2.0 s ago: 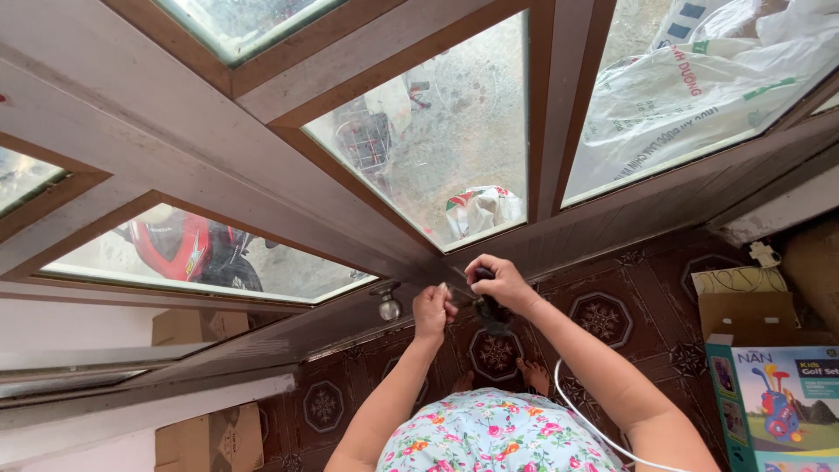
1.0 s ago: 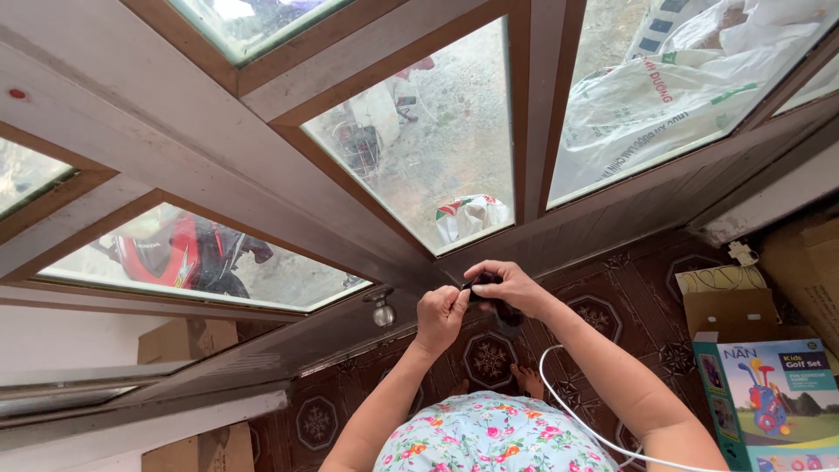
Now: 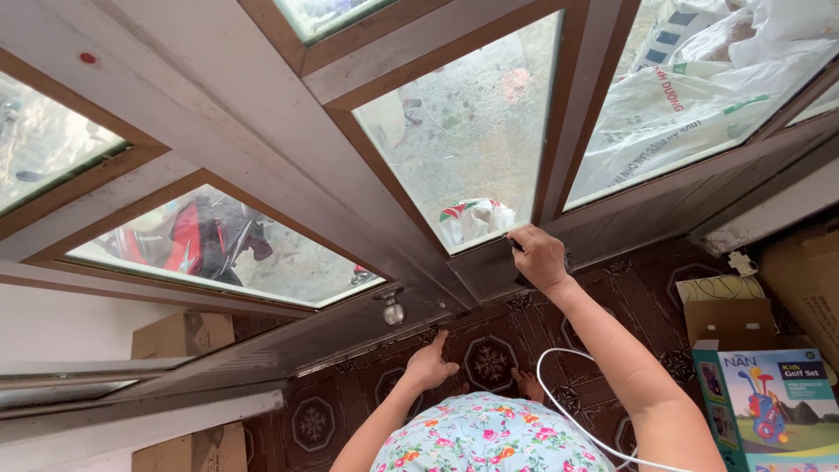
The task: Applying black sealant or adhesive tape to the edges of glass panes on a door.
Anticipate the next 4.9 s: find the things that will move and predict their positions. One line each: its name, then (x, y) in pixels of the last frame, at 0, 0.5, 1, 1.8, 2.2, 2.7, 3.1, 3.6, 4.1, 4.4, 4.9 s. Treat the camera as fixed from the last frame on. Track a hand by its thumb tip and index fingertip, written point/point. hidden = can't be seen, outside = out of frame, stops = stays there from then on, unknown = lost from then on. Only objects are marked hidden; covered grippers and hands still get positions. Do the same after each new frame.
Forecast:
dark cloth rag: (520, 266) (523, 263) (512, 276) (497, 276) (486, 273) (470, 287) (473, 279) (474, 280) (477, 282) (477, 297) (512, 294)
left hand: (455, 371)/(442, 331) (451, 382)/(441, 346) (451, 381)/(439, 348) (451, 383)/(441, 351) (453, 383)/(443, 353) (451, 383)/(442, 353) (450, 381)/(440, 352) (452, 366)/(443, 344) (450, 325)/(449, 319) (458, 282)/(455, 273) (443, 306)/(442, 322)
right hand: (514, 245)/(509, 234) (515, 246)/(507, 234) (513, 244)/(508, 233) (499, 248)/(496, 240) (479, 259)/(478, 249) (466, 259)/(463, 252) (467, 256)/(466, 250) (471, 255)/(472, 249) (469, 260)/(469, 255) (467, 272)/(465, 269) (502, 269)/(503, 263)

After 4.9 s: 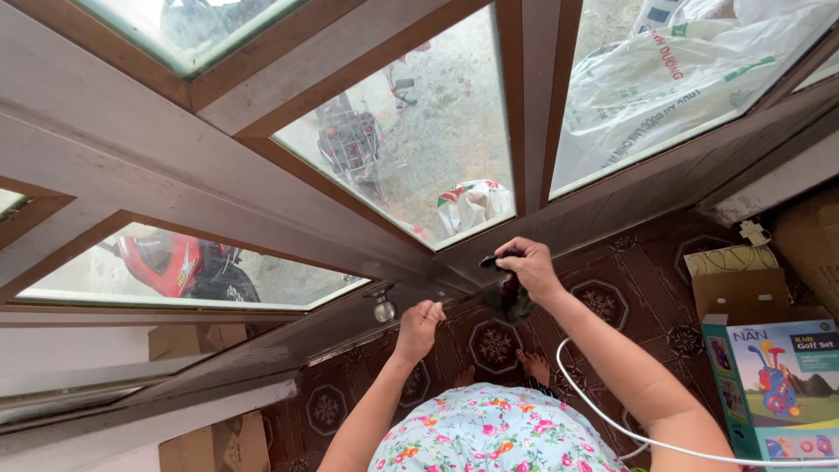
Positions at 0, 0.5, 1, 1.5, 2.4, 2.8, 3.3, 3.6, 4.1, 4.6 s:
dark cloth rag: (507, 288) (522, 242) (510, 259) (460, 275) (500, 307) (498, 292) (467, 318) (462, 319) (471, 298) (480, 264)
left hand: (439, 303)/(439, 319) (450, 352)/(447, 334) (453, 374)/(446, 332) (440, 364)/(439, 357) (472, 273)/(469, 279) (482, 306)/(469, 247) (469, 311)/(490, 278) (483, 301)/(483, 301) (486, 283)/(490, 282) (507, 242)/(507, 241)
right hand: (497, 263)/(497, 257) (509, 231)/(506, 221) (475, 244)/(471, 235) (453, 244)/(452, 236) (491, 275)/(487, 271) (495, 266)/(494, 256) (490, 277)/(483, 264) (478, 285)/(475, 275) (501, 275)/(501, 273) (562, 297)/(560, 290)

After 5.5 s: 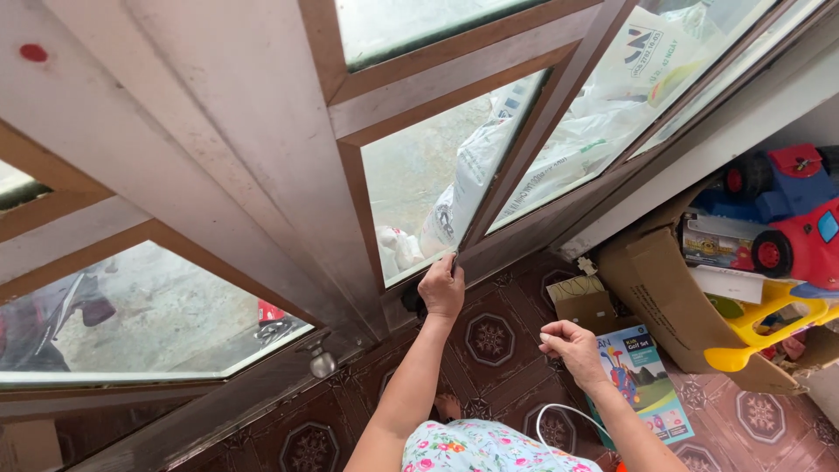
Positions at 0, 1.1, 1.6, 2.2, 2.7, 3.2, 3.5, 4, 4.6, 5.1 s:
dark cloth rag: (422, 294) (459, 283) (434, 285) (441, 283) (455, 271) (481, 243) (496, 235) (500, 243) (490, 324) (476, 342)
left hand: (457, 263)/(452, 251) (452, 256)/(449, 249) (455, 257)/(448, 252) (451, 256)/(446, 251) (459, 250)/(455, 243) (481, 226)/(476, 217) (493, 210)/(492, 201) (488, 209)/(487, 196) (478, 282)/(485, 272) (474, 308)/(482, 304)
right hand: (545, 334)/(543, 331) (548, 334)/(546, 330) (545, 334)/(543, 333) (553, 335)/(550, 334) (553, 334)/(551, 334) (555, 335)/(553, 335) (556, 337)/(554, 338) (555, 341)/(553, 342) (539, 297)/(540, 265) (520, 291)/(516, 284)

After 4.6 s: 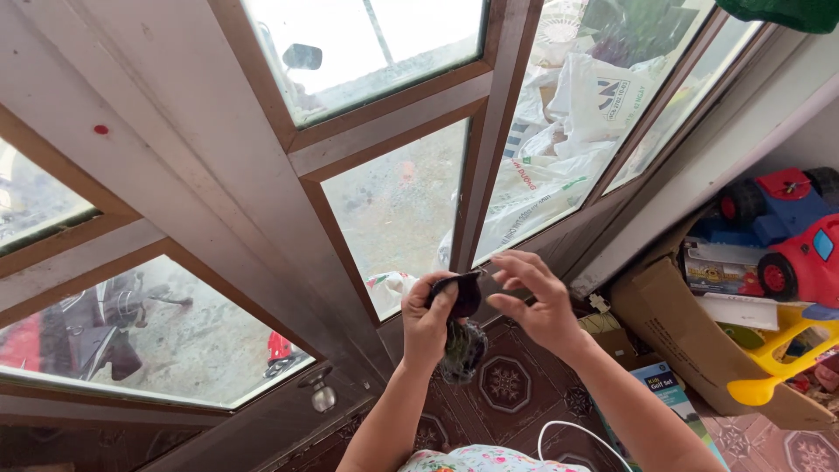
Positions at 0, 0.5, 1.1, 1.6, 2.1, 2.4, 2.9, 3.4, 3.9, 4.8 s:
dark cloth rag: (461, 323) (451, 339) (437, 301) (446, 255) (446, 248) (455, 236) (465, 238) (448, 242) (444, 239) (440, 288)
left hand: (448, 286)/(454, 278) (447, 309)/(455, 306) (431, 277)/(436, 274) (444, 232)/(443, 228) (448, 223)/(447, 218) (455, 207)/(456, 202) (454, 198)/(455, 192) (433, 210)/(435, 204) (439, 216)/(441, 211) (445, 271)/(449, 266)
right hand: (495, 292)/(494, 265) (489, 294)/(484, 288) (562, 334)/(569, 339) (573, 350)/(576, 350) (568, 359)/(575, 358) (569, 362)/(577, 361) (574, 370)/(581, 370) (572, 375)/(579, 378) (569, 382)/(578, 382) (476, 255)/(473, 257)

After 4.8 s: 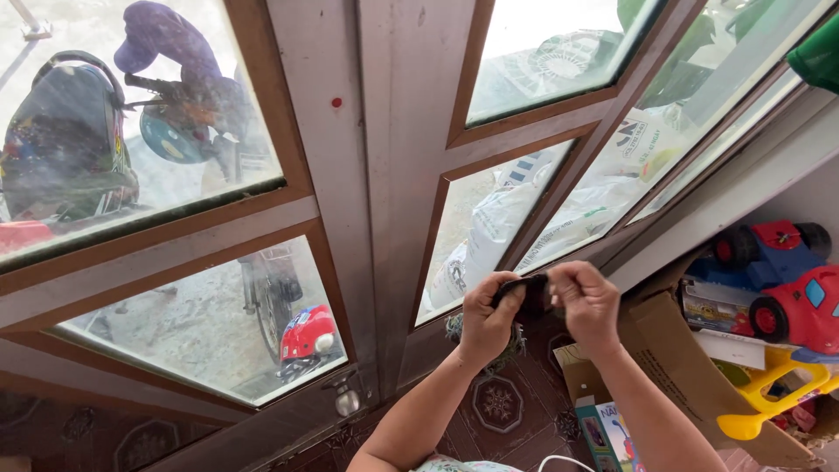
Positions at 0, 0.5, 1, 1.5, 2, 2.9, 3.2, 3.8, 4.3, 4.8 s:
dark cloth rag: (513, 307) (515, 263) (515, 253) (519, 254) (515, 253) (510, 259) (521, 254) (513, 250) (501, 251) (494, 256)
left hand: (523, 291)/(526, 286) (519, 245)/(516, 240) (523, 235)/(521, 230) (524, 237)/(523, 225) (528, 238)/(522, 225) (532, 239)/(531, 221) (528, 236)/(525, 218) (525, 236)/(518, 226) (512, 249)/(519, 233) (521, 230)/(512, 220)
right hand: (551, 278)/(547, 280) (604, 354)/(626, 370) (608, 418)/(621, 428) (599, 416)/(612, 427) (596, 419)/(605, 427) (592, 425)/(602, 434) (585, 340)/(585, 338) (534, 224)/(527, 219) (534, 224)/(531, 217) (523, 216)/(530, 218)

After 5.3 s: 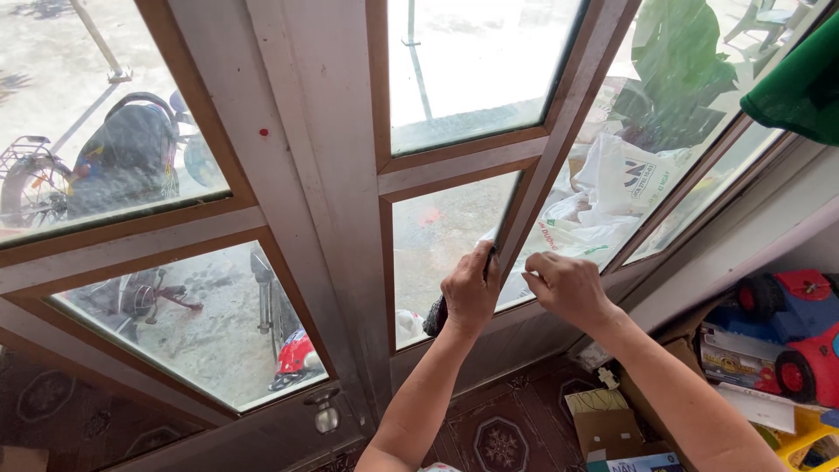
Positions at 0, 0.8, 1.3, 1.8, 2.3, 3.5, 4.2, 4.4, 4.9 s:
dark cloth rag: (461, 291) (451, 310) (479, 271) (520, 245) (518, 243) (524, 242) (521, 252) (510, 273) (458, 324)
left hand: (491, 257)/(488, 240) (498, 248)/(498, 248) (509, 219)/(511, 219) (516, 196)/(517, 192) (505, 197)/(501, 192) (508, 193)/(504, 192) (508, 210)/(503, 207) (505, 233)/(500, 230) (464, 290)/(458, 288)
right hand: (525, 274)/(533, 272) (539, 316)/(549, 311) (549, 325)/(558, 321) (555, 336)/(566, 334) (568, 350)/(576, 347) (567, 355)/(573, 352) (554, 244)/(556, 242) (546, 206)/(546, 201) (532, 171)/(536, 172)

